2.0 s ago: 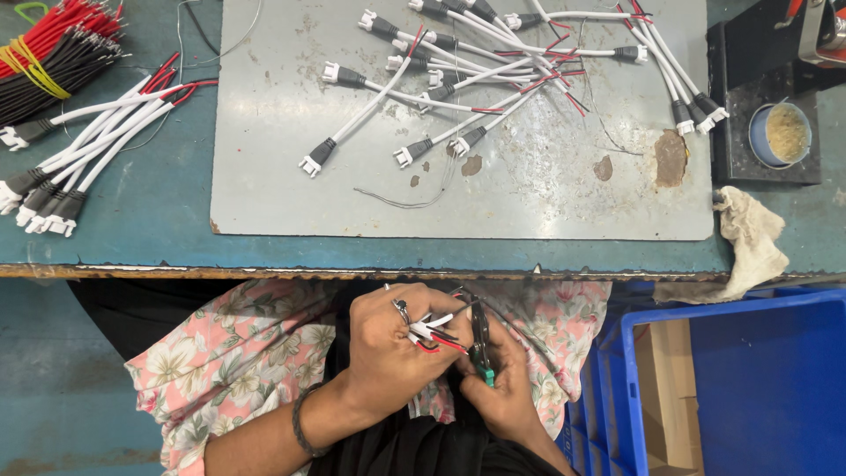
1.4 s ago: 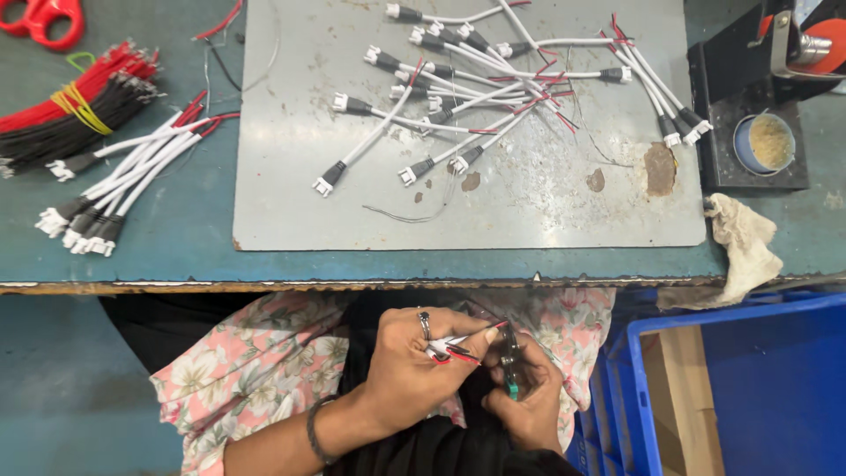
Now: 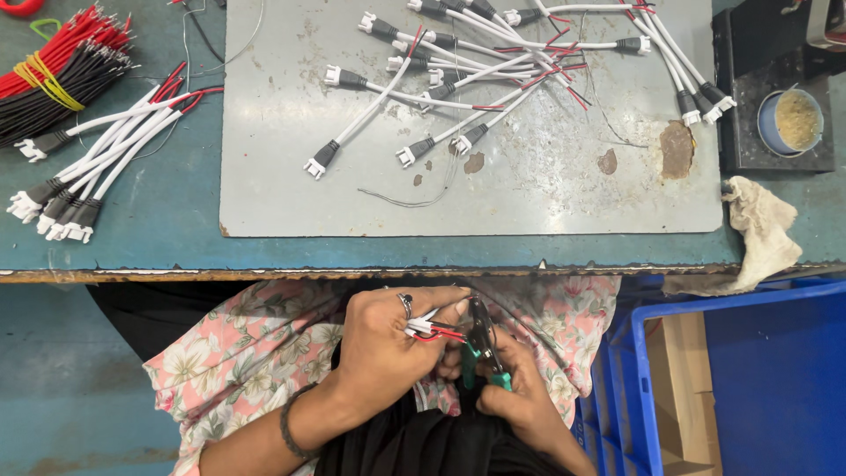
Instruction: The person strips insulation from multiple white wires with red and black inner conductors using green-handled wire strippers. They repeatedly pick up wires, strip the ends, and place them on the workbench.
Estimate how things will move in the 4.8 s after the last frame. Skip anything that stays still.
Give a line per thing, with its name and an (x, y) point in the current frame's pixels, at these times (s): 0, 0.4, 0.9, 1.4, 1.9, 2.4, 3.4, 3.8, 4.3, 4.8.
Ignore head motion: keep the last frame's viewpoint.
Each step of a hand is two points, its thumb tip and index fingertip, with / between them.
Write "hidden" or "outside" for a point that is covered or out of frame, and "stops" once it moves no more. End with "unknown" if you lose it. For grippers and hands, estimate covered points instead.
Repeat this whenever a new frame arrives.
green-handled wire stripper: (484, 352) (482, 351) (482, 350) (480, 351) (481, 351) (481, 349) (579, 362) (484, 359) (479, 357) (474, 355)
small bunch of white connector cables: (420, 325) (418, 330) (421, 339) (420, 339) (423, 338) (425, 335) (414, 347) (417, 334) (410, 345) (410, 338)
left hand: (460, 308)/(463, 289) (465, 308)/(459, 299) (463, 312)/(452, 303) (463, 310)/(451, 303) (463, 310)/(451, 303) (461, 311)/(450, 306) (450, 326)/(456, 308) (451, 316)/(452, 297) (437, 318)/(434, 311) (433, 330)/(435, 310)
right hand: (485, 398)/(458, 343) (481, 396)/(456, 332) (474, 392)/(452, 322) (474, 392)/(453, 322) (475, 391)/(452, 337) (475, 387)/(454, 330) (569, 391)/(562, 337) (489, 408)/(455, 351) (482, 405)/(453, 346) (475, 400)/(449, 349)

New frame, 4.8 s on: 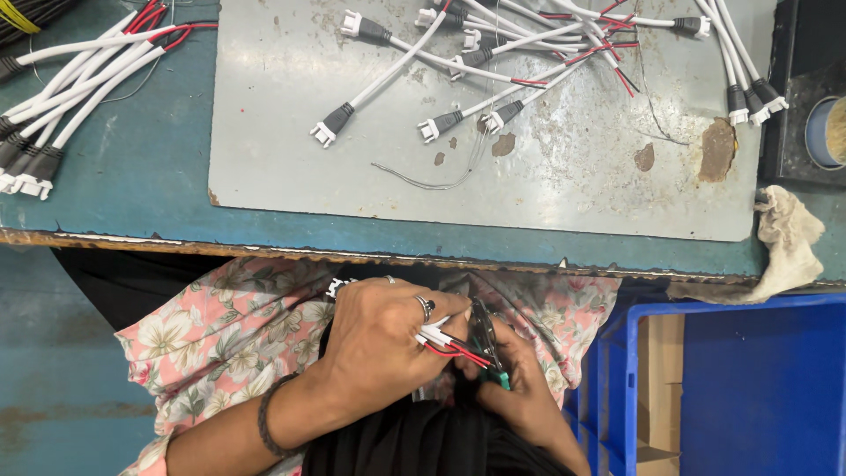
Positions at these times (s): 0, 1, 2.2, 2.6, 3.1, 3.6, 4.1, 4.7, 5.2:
green-handled wire stripper: (485, 348) (513, 353) (553, 352) (483, 331) (485, 329) (482, 329) (506, 329) (484, 333) (481, 332)
small bunch of white connector cables: (432, 336) (438, 358) (428, 299) (413, 299) (412, 303) (418, 307) (415, 295) (427, 304) (434, 311)
left hand: (458, 328)/(461, 307) (475, 340)/(473, 314) (454, 295)/(457, 282) (465, 294)/(472, 283) (460, 294)/(459, 279) (469, 293)/(466, 282) (467, 286)/(475, 284) (476, 289)/(478, 281) (488, 291)/(485, 281)
right hand: (484, 393)/(460, 340) (542, 373)/(547, 334) (569, 387)/(521, 327) (473, 362)/(462, 310) (470, 369)/(474, 293) (468, 373)/(462, 295) (490, 387)/(477, 315) (477, 386)/(460, 302) (479, 381)/(469, 296)

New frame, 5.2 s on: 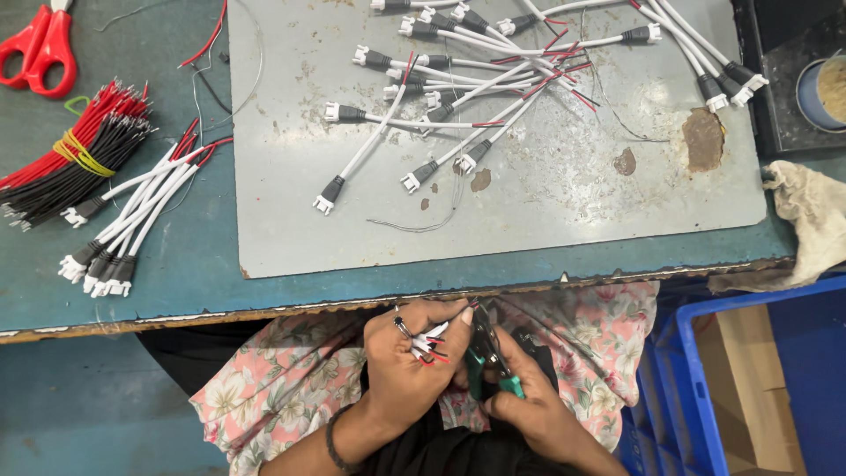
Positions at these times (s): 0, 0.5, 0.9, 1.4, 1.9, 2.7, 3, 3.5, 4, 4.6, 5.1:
green-handled wire stripper: (490, 357) (501, 355) (500, 357) (503, 357) (745, 365) (513, 387) (490, 371) (486, 364) (490, 367) (495, 369) (519, 383)
small bunch of white connector cables: (422, 344) (446, 356) (446, 361) (441, 362) (362, 381) (419, 340) (421, 341) (420, 344) (416, 358) (423, 363) (432, 393)
left hand: (469, 318)/(466, 309) (473, 322)/(472, 302) (471, 326)/(467, 312) (468, 330)/(464, 315) (436, 340)/(436, 342) (451, 326)/(450, 325) (453, 333)/(451, 327) (450, 328)/(450, 319) (446, 334)/(444, 325) (448, 344)/(446, 332) (472, 370)/(470, 355)
right hand: (495, 406)/(476, 324) (505, 407)/(487, 329) (506, 406)/(487, 331) (506, 395)/(488, 339) (646, 379)/(660, 335) (521, 422)/(487, 379) (486, 404)/(465, 360) (481, 391)/(460, 353) (483, 401)/(465, 356) (495, 398)/(475, 356) (509, 420)/(503, 377)

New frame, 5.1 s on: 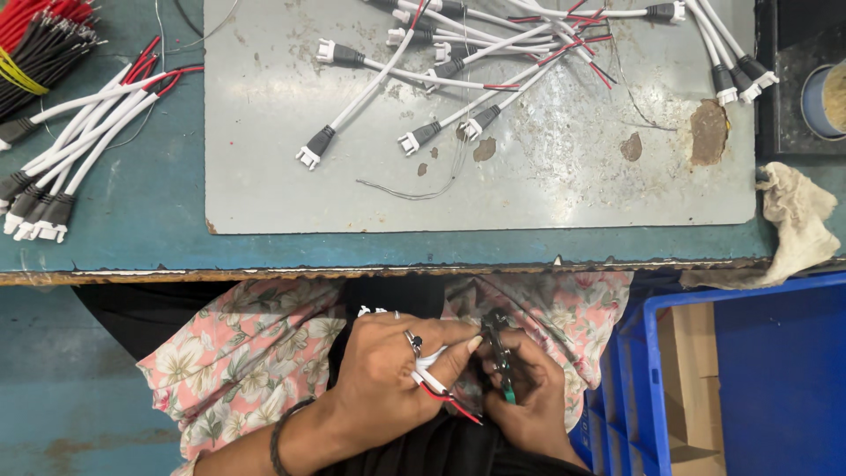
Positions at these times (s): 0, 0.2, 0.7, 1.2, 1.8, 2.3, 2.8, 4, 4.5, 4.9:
green-handled wire stripper: (501, 361) (594, 351) (474, 369) (463, 348) (463, 346) (465, 343) (493, 363) (512, 315) (520, 314) (523, 315)
small bunch of white connector cables: (426, 369) (357, 368) (403, 323) (398, 320) (404, 314) (402, 312) (417, 346) (310, 163) outside (410, 16)
single white connector cable: hidden hidden hidden hidden hidden hidden hidden (266, 199) outside (406, 134)
left hand: (470, 348)/(470, 333) (424, 323)/(424, 311) (438, 310)/(432, 306) (433, 305)/(429, 294) (441, 307)/(441, 311) (438, 309)/(442, 312) (459, 337)/(462, 335) (323, 138)/(357, 157) outside unknown
right hand: (487, 396)/(486, 353) (552, 372)/(562, 328) (484, 424)/(448, 368) (468, 394)/(441, 332) (465, 387)/(435, 326) (465, 379)/(443, 342) (480, 399)/(475, 360) (533, 297)/(490, 303) (540, 299)/(505, 303) (543, 298)/(506, 301)

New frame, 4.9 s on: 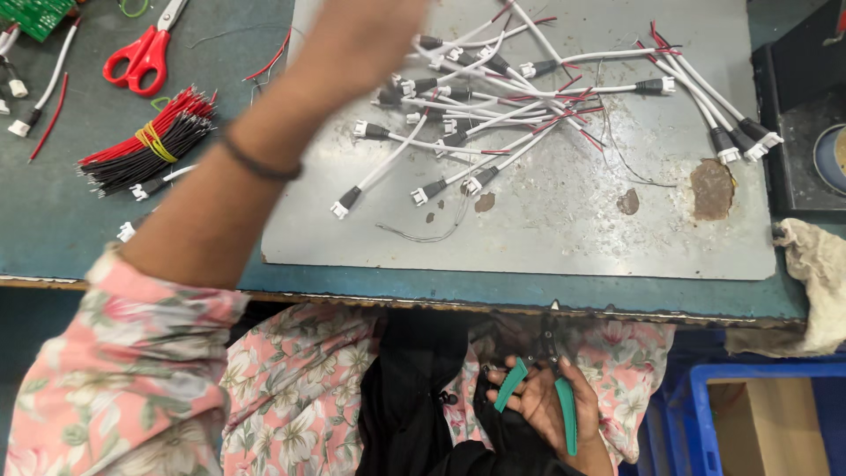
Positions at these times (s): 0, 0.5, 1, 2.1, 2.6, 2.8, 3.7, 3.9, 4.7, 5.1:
green-handled wire stripper: (546, 373) (544, 386) (512, 388) (499, 394) (504, 399) (499, 400) stops
single white connector cable: (409, 192) (432, 344) (437, 336) (439, 349) (433, 350) (436, 349) (438, 355) (438, 354) (422, 345) (421, 345)
right hand: (567, 358)/(529, 357) (557, 393)/(517, 372) (501, 429)/(490, 361) (485, 421)/(477, 364) (493, 443)/(479, 375) (495, 450)/(474, 381) (500, 445)/(483, 373) (498, 443)/(482, 374) (495, 445)/(484, 386) (497, 447)/(482, 377)

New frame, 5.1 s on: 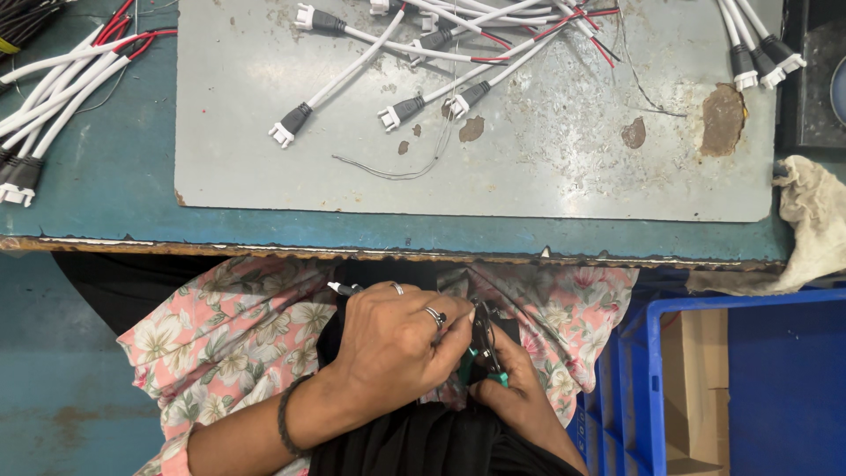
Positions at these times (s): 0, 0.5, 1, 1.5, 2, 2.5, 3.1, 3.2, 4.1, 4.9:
green-handled wire stripper: (482, 349) (483, 349) (589, 353) (552, 327) (547, 318) (545, 310) (528, 284) (529, 285) (491, 286) (533, 330)
single white connector cable: (403, 305) (405, 306) (358, 316) (408, 310) (393, 325) hidden hidden hidden hidden hidden
large bunch of white connector cables: (53, 107) (53, 107) (53, 107) (53, 107) (53, 107) (53, 107) (6, 83) (10, 84) (132, 262) (403, 330)
left hand: (467, 319)/(459, 314) (465, 315)/(458, 312) (417, 298)/(409, 332) (452, 306)/(455, 308) (436, 324)/(450, 273) unknown
right hand: (481, 392)/(464, 322) (483, 385)/(459, 328) (596, 348)/(567, 328) (563, 335)/(554, 331) (556, 334)/(555, 336) (556, 325)/(542, 287) (539, 289)/(521, 256) (541, 284)/(524, 258) (485, 320)/(476, 277) (504, 367)/(501, 298)

